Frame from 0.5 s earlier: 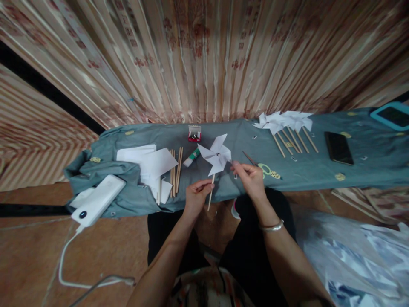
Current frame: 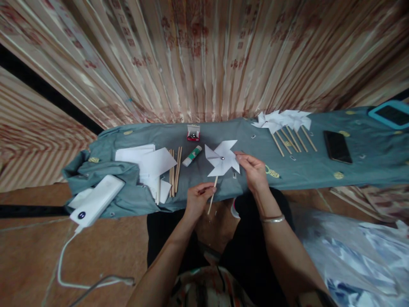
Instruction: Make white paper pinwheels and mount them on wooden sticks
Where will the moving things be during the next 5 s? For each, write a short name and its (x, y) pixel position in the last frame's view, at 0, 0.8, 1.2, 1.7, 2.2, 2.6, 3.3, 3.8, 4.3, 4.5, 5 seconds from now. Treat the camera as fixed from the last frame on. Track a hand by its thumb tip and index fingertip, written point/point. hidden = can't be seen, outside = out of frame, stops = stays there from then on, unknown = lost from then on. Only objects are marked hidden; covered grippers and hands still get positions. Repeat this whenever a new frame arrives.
white paper pinwheel on a wooden stick: (220, 165) (217, 161) (218, 161) (214, 159) (214, 163) (214, 163) (212, 162) (215, 160) (211, 148) (215, 146) (238, 133)
left hand: (217, 189)/(215, 185) (216, 185)/(214, 182) (216, 185)/(215, 182) (214, 183)/(212, 180) (213, 187)/(210, 183) (213, 187)/(211, 183) (212, 186)/(211, 182) (215, 184)/(213, 181) (216, 171)/(213, 169) (221, 170)/(216, 168) (219, 173)/(221, 170)
right hand: (236, 158)/(237, 158) (228, 165)/(229, 168) (223, 167)/(225, 172) (221, 167)/(219, 173) (237, 156)/(234, 158) (228, 159)/(229, 159) (224, 163)/(224, 166) (217, 168)/(217, 173) (215, 177)/(217, 180) (216, 177)/(218, 180) (239, 163)/(240, 168)

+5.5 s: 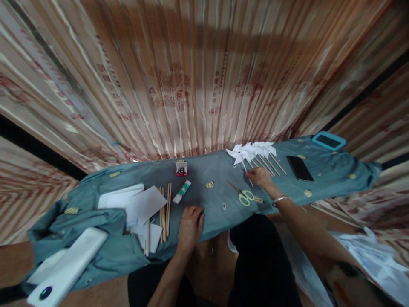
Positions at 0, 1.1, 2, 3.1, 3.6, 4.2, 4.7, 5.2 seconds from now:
square sheet of white paper: (148, 204) (148, 204) (144, 207) (206, 214) (202, 216) stops
left hand: (202, 214)/(205, 209) (204, 215)/(205, 210) (199, 241)/(203, 231) (198, 230)/(202, 211) (198, 229)/(199, 214) (206, 240)/(212, 223) (207, 242)/(209, 224) (208, 243)/(208, 224)
right hand: (247, 174)/(248, 176) (233, 210)/(228, 212) (154, 218)/(153, 217) (203, 235)/(199, 233) (212, 218)/(211, 218) (209, 211)/(210, 214) (209, 210)/(210, 213) (208, 214)/(209, 210)

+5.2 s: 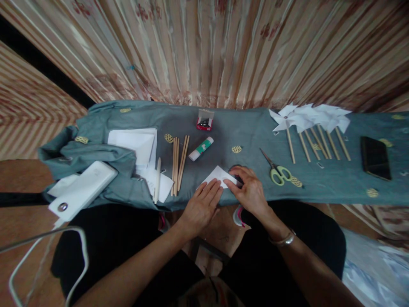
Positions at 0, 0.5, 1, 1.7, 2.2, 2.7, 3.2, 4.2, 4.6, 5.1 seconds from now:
square sheet of white paper: (218, 178) (220, 177) (219, 176) (220, 178) (218, 179) (225, 174) (224, 178) (226, 186) (223, 192) (218, 185)
left hand: (218, 207)/(224, 189) (212, 202)/(222, 188) (205, 202)/(219, 188) (193, 210)/(207, 192) (195, 210)/(207, 193) (216, 186)/(221, 167) (214, 188)/(222, 176) (219, 199)/(224, 194) (212, 203)/(217, 199) (213, 197)/(213, 200)
right hand: (227, 179)/(228, 176) (237, 185)/(230, 174) (243, 185)/(231, 175) (241, 182)/(231, 177) (233, 183)/(231, 179) (235, 182)/(235, 181) (233, 186)/(231, 186) (241, 186)/(243, 172) (238, 203)/(229, 197) (232, 185)/(232, 186)

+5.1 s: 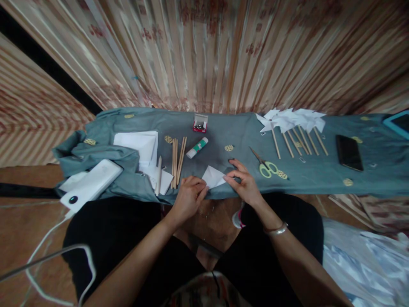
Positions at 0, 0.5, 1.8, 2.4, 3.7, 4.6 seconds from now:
square sheet of white paper: (213, 178) (212, 178) (213, 175) (215, 176) (211, 179) (220, 173)
left hand: (208, 188)/(209, 192) (205, 182)/(202, 187) (220, 205)/(221, 182) (219, 204)/(221, 182) (196, 210)/(197, 189) (196, 186)/(195, 174)
right hand: (225, 177)/(225, 179) (222, 174)/(226, 179) (226, 174)/(227, 179) (222, 181)/(227, 177) (239, 177)/(231, 174) (240, 179)/(239, 179)

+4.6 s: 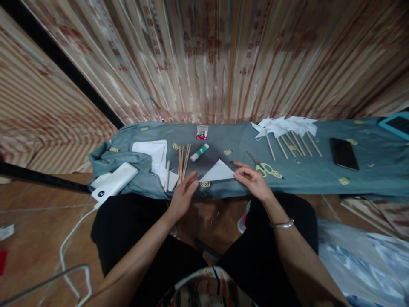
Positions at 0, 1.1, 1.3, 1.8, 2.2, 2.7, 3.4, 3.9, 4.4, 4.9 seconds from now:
square sheet of white paper: (219, 172) (218, 175) (216, 182) (215, 177) (213, 172) (205, 158) (195, 149) (203, 151) (206, 152) (206, 153)
scissors with light green handles: (259, 166) (259, 166) (259, 166) (259, 166) (259, 166) (257, 165) (223, 175) (214, 182) stops
left hand: (197, 181)/(197, 173) (208, 176)/(209, 178) (208, 177)/(208, 177) (207, 178)/(204, 185) (206, 174)/(200, 182) (196, 163)/(191, 171) (185, 152)/(184, 153) (192, 154)/(191, 155) stops
right hand: (235, 175)/(235, 177) (231, 171)/(229, 172) (229, 172)/(228, 172) (227, 172)/(230, 171) (241, 165)/(242, 165) (258, 169)/(259, 165) (224, 181)/(220, 175) (214, 188)/(207, 183) stops

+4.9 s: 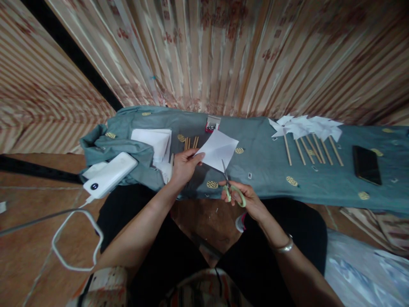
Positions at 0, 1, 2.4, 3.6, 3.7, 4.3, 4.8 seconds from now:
square sheet of white paper: (219, 150) (218, 150) (222, 156) (222, 158) (218, 155) (227, 183) (228, 164)
scissors with light green handles: (230, 186) (230, 187) (231, 185) (231, 189) (232, 190) (258, 173) (253, 165)
left hand: (206, 153)/(204, 153) (206, 154)/(204, 154) (209, 159)/(208, 160) (210, 159)/(208, 160) (207, 157)/(205, 157) (218, 177)/(214, 177) (234, 182)/(231, 175)
right hand: (231, 192)/(219, 185) (227, 192)/(219, 187) (226, 191)/(221, 186) (227, 193)/(220, 189) (229, 195)/(221, 192) (244, 183)/(247, 169) (238, 167)/(243, 162)

